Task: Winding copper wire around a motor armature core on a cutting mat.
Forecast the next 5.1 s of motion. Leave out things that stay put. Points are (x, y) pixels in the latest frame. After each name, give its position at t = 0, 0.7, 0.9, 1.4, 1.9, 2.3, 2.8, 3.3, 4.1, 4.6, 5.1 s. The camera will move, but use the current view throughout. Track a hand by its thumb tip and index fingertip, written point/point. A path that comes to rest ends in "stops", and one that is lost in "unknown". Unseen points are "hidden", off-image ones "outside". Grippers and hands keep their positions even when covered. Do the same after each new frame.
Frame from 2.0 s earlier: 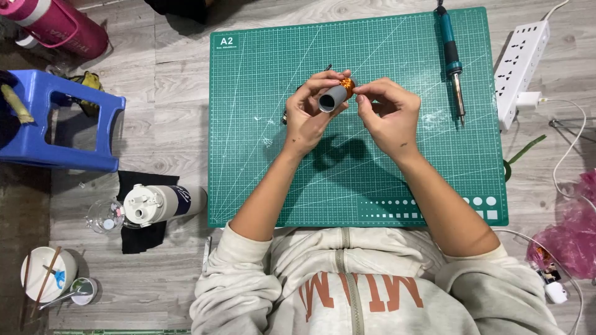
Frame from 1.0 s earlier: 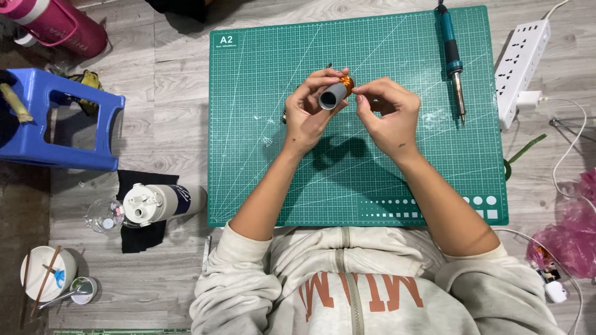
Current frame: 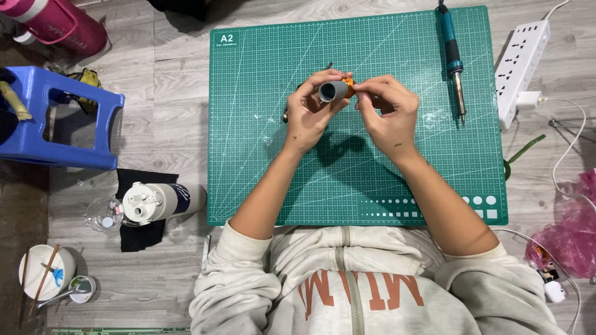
left hand: (351, 99)/(343, 75) (352, 100)/(344, 75) (352, 99)/(345, 77) (342, 93)/(341, 71) (341, 95)/(345, 78) (330, 88)/(345, 73) (324, 84)/(339, 68) (330, 89)/(344, 74) (337, 90)/(342, 69) (331, 90)/(340, 68) (340, 92)/(343, 68)
right hand: (360, 89)/(353, 87) (360, 88)/(355, 83) (358, 86)/(357, 84) (349, 93)/(352, 89) (348, 93)/(355, 77) (354, 90)/(354, 87) (354, 101)/(356, 103) (350, 94)/(360, 92) (343, 104)/(353, 102) (343, 97)/(356, 89) (348, 98)/(361, 100)

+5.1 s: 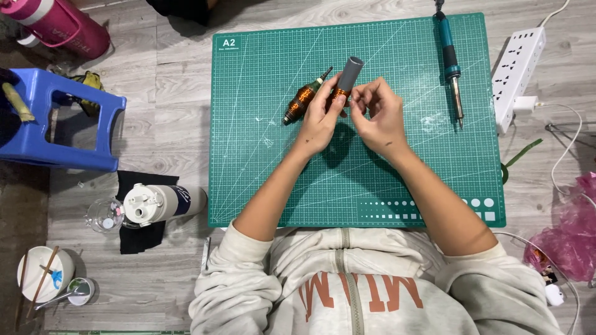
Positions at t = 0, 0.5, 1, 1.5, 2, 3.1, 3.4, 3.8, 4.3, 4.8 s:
grey plastic tube with copper wire coil: (344, 87) (343, 90) (337, 85) (340, 89) (335, 87) (335, 88) (347, 99) (344, 113) (343, 120) (346, 125)
left hand: (341, 97)/(344, 73) (341, 96)/(344, 73) (335, 93)/(334, 70) (339, 95)/(339, 74) (332, 93)/(334, 72) (336, 96)/(333, 66) (345, 115)/(342, 67) (341, 126)/(346, 100) (341, 133)/(338, 121) (346, 137)/(337, 133)
right hand: (349, 102)/(362, 104) (359, 97)/(372, 96) (354, 104)/(345, 89) (352, 97)/(353, 98) (357, 104)/(349, 114) (358, 97)/(357, 101) (359, 102)/(342, 83) (354, 110)/(350, 96) (352, 121)/(354, 103) (348, 128)/(358, 110)

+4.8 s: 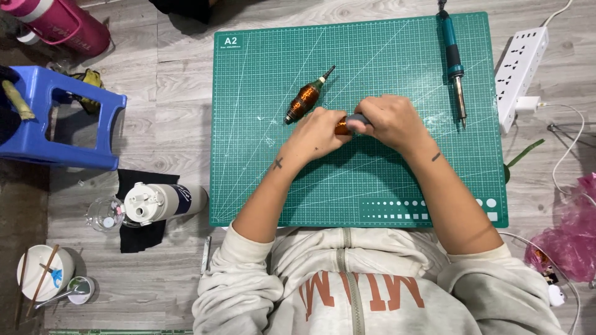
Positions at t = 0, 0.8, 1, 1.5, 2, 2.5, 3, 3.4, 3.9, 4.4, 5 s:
grey plastic tube with copper wire coil: (347, 125) (342, 129) (338, 132) (346, 131) (352, 120) (342, 124) (346, 117) (352, 115) (351, 107) (346, 110) (332, 140)
left hand: (347, 136)/(339, 133) (333, 139)/(327, 130) (325, 141)/(322, 139) (327, 134)/(327, 133) (337, 134)/(338, 102) (339, 144)/(340, 111) (337, 128)/(342, 99) (340, 113)/(343, 106) (339, 102)/(339, 104) (329, 92)/(344, 89) (340, 132)/(331, 135)
right hand: (350, 127)/(360, 109) (346, 128)/(343, 111) (352, 123)/(354, 123) (357, 135)/(365, 139) (363, 129)/(366, 117) (357, 119)/(358, 117) (356, 128)/(363, 114) (355, 126)/(365, 113) (356, 118)/(368, 113) (361, 117)/(360, 104) (339, 122)/(343, 124)

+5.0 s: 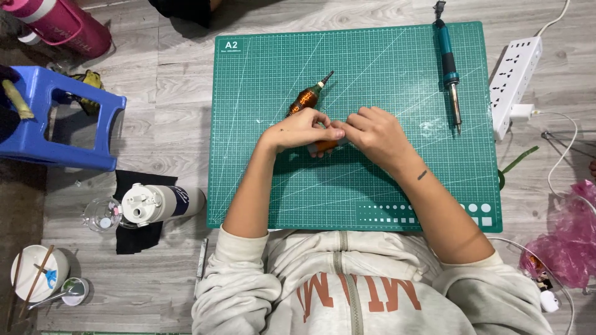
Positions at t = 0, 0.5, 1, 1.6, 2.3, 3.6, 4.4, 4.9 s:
grey plastic tube with copper wire coil: (332, 142) (333, 142) (341, 139) (352, 134) (342, 144) (352, 144) (373, 131) (369, 126)
left hand: (340, 134)/(331, 137) (333, 157)/(327, 151) (330, 144)/(328, 140) (336, 135)/(338, 129) (356, 160)/(351, 158) (355, 155)/(343, 153) (359, 125)/(355, 126) (356, 142)/(360, 108)
right hand: (339, 124)/(343, 126) (346, 130)/(348, 133) (359, 133)/(363, 140) (373, 132)/(376, 135) (356, 126)/(360, 133) (368, 133)/(374, 136) (379, 135)/(395, 144) (378, 138)/(388, 132)

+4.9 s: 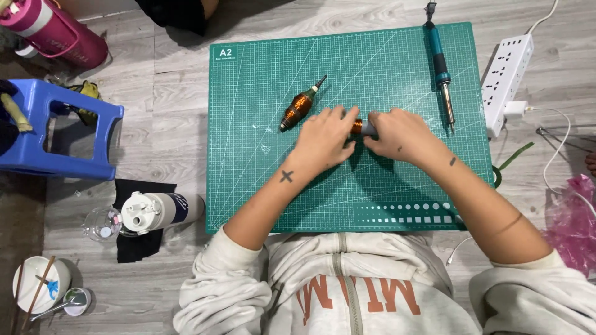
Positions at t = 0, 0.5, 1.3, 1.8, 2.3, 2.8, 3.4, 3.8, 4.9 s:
grey plastic tube with copper wire coil: (361, 128) (360, 134) (364, 136) (364, 136) (364, 136) (364, 136) (364, 136) (364, 136) (352, 144)
motor armature wound with copper wire: (300, 106) (300, 106) (302, 101) (304, 101) (305, 97) (311, 92) (340, 69) (358, 59) (355, 54)
left hand: (349, 144)/(352, 111) (282, 104)/(271, 97) (314, 113)/(299, 90) (308, 112)/(303, 88) (310, 109)/(305, 86) (314, 107)/(315, 77) (339, 83)/(347, 60) (349, 66)/(367, 52) (351, 150)/(355, 138)
right hand: (370, 139)/(380, 133) (363, 149)/(378, 140) (316, 93)/(319, 89) (356, 66)/(355, 64) (437, 52)/(438, 50) (509, 49)/(509, 48) (559, 71)/(555, 68) (465, 113)/(462, 110) (380, 132)/(373, 135)

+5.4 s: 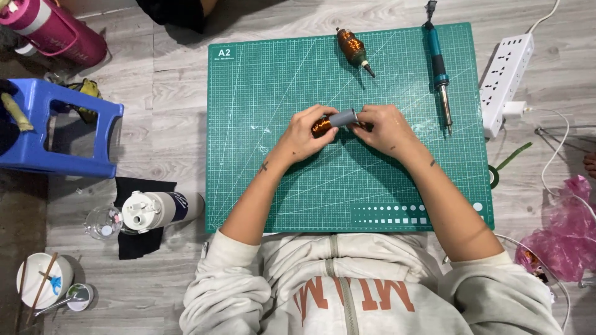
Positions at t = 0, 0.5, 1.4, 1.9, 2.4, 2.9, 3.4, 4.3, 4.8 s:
grey plastic tube with copper wire coil: (332, 122) (326, 129) (331, 137) (330, 137) (330, 139) (329, 135) (332, 134) (338, 143) (321, 124)
left hand: (334, 129)/(337, 113) (330, 140)/(331, 121) (337, 143)/(338, 135) (334, 146)/(334, 135) (334, 144)/(336, 140) (336, 138)/(335, 138) (337, 140)/(334, 141) (346, 150)/(340, 140) (328, 130)/(324, 120)
right hand: (355, 127)/(357, 127) (343, 128)/(342, 127) (347, 126)/(342, 126) (347, 126)/(342, 126) (346, 129)/(339, 130) (344, 126)/(338, 126) (343, 124)/(338, 123) (350, 124)/(345, 129) (346, 136)/(340, 141)

